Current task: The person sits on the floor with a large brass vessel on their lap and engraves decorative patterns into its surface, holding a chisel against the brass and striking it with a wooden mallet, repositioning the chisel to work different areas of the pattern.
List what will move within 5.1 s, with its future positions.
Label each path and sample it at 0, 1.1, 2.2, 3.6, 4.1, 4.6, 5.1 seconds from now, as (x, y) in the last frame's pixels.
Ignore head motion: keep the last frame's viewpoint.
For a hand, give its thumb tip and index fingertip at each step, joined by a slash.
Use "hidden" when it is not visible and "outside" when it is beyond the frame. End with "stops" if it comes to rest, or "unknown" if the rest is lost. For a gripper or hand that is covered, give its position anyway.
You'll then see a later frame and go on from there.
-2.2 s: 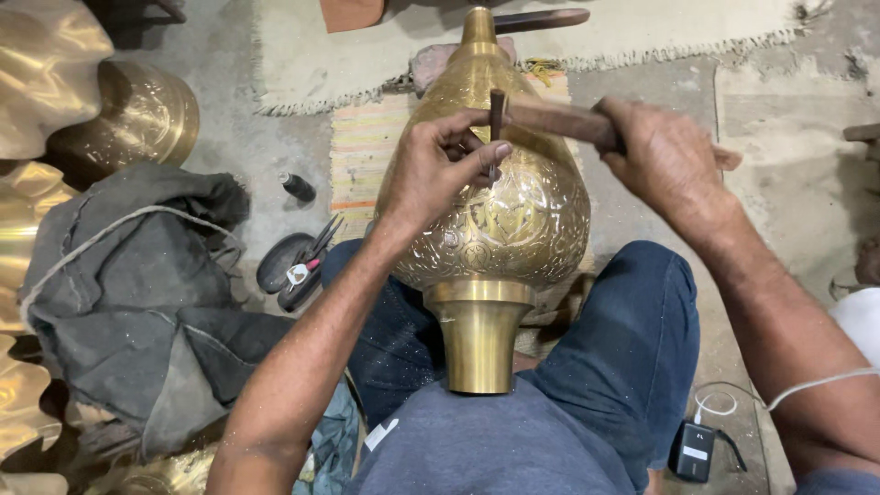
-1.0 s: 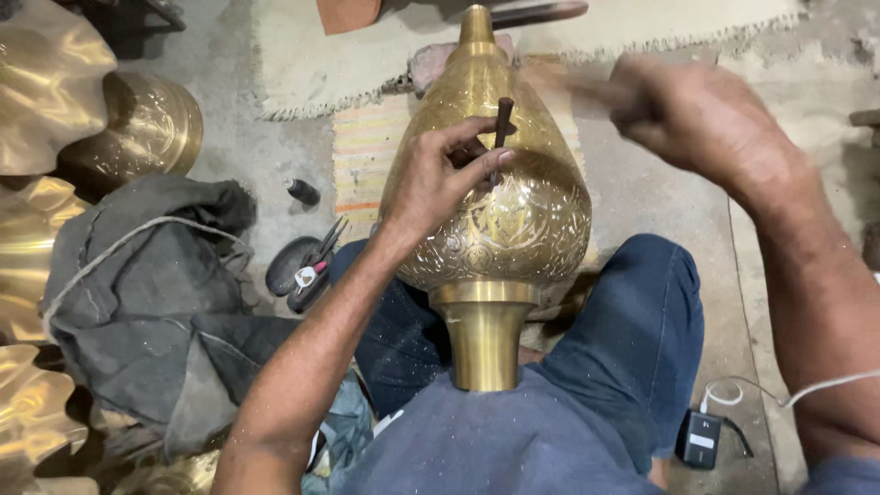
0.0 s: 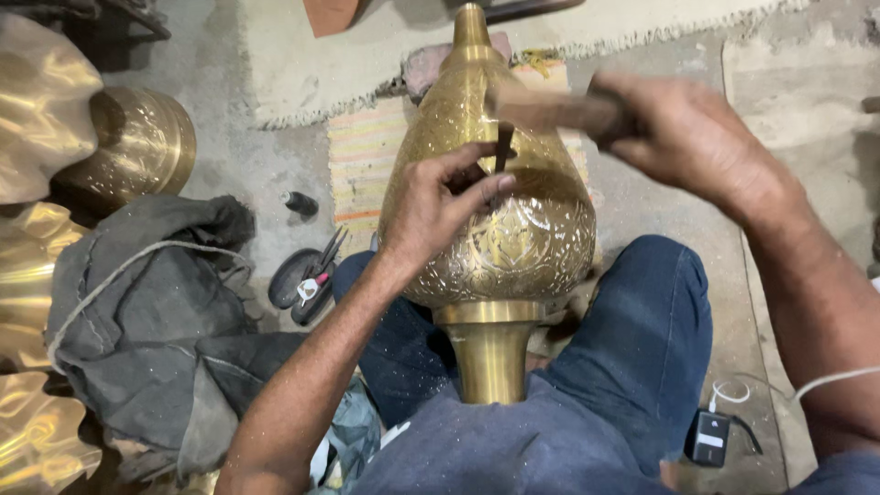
wooden mallet stick: (602, 115) (598, 124) (608, 66) (616, 72) (608, 119) (608, 117) (598, 112)
right hand: (599, 138)/(605, 106) (601, 143)/(598, 110) (598, 132)/(607, 99) (604, 139)/(607, 94) (612, 141)/(625, 115) (612, 140)/(617, 107) (600, 140)/(601, 95)

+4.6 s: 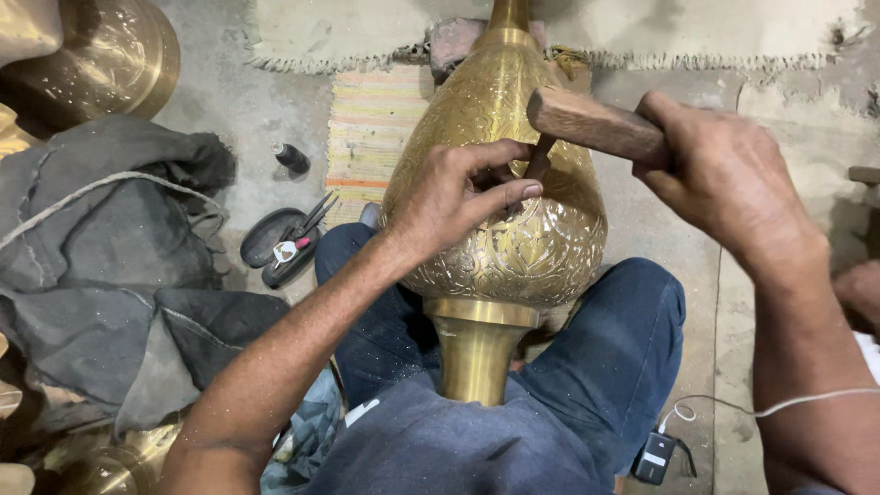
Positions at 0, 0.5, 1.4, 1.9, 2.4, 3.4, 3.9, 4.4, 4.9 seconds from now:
wooden mallet stick: (641, 140) (634, 133) (632, 133) (631, 131) (644, 114) (648, 98) (641, 126) (631, 144) (635, 146)
right hand: (639, 164)/(652, 132) (629, 161)/(641, 116) (628, 160)/(637, 126) (632, 155)/(644, 122) (635, 154)/(643, 126) (635, 153)/(654, 124) (627, 158)/(642, 130) (635, 172)/(642, 131) (636, 172)/(650, 143)

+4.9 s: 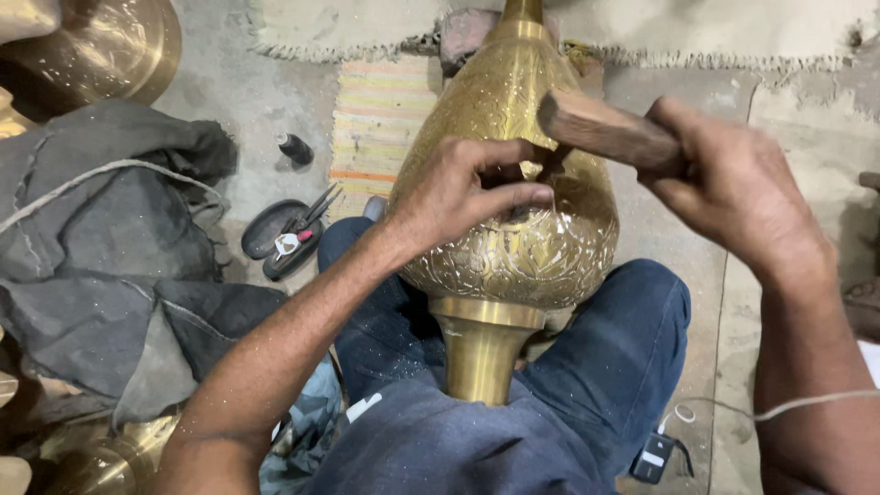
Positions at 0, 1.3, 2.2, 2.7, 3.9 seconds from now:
wooden mallet stick: (650, 147) (644, 179) (637, 157) (685, 60) (644, 72)
left hand: (540, 198)/(536, 160) (371, 107)/(362, 77) (507, 162)/(498, 133) (518, 158)/(507, 127) (519, 162)/(509, 131)
right hand: (650, 174)/(666, 145) (649, 202)/(666, 173) (638, 182)/(648, 164) (654, 62)/(667, 47) (640, 80)/(643, 56)

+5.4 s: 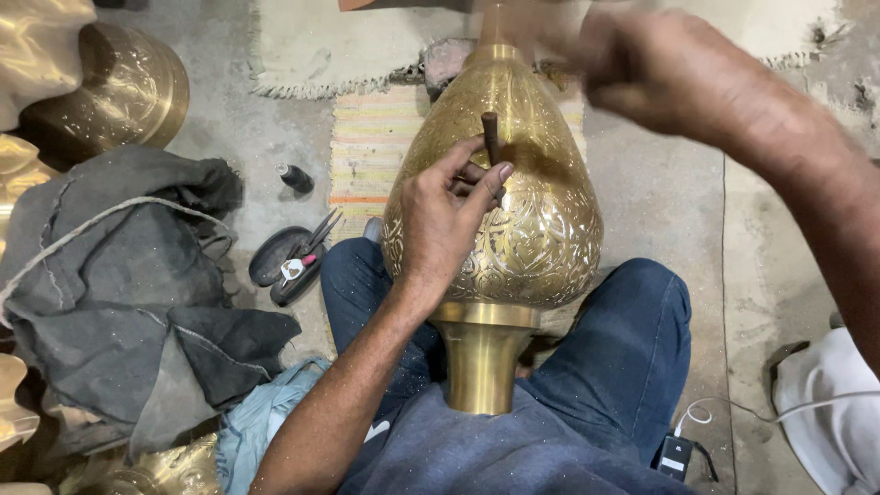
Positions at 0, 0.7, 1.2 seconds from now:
wooden mallet stick: (598, 44) (596, 38) (600, 84)
right hand: (589, 96)/(588, 48) (593, 94)/(600, 65) (601, 98)/(609, 85)

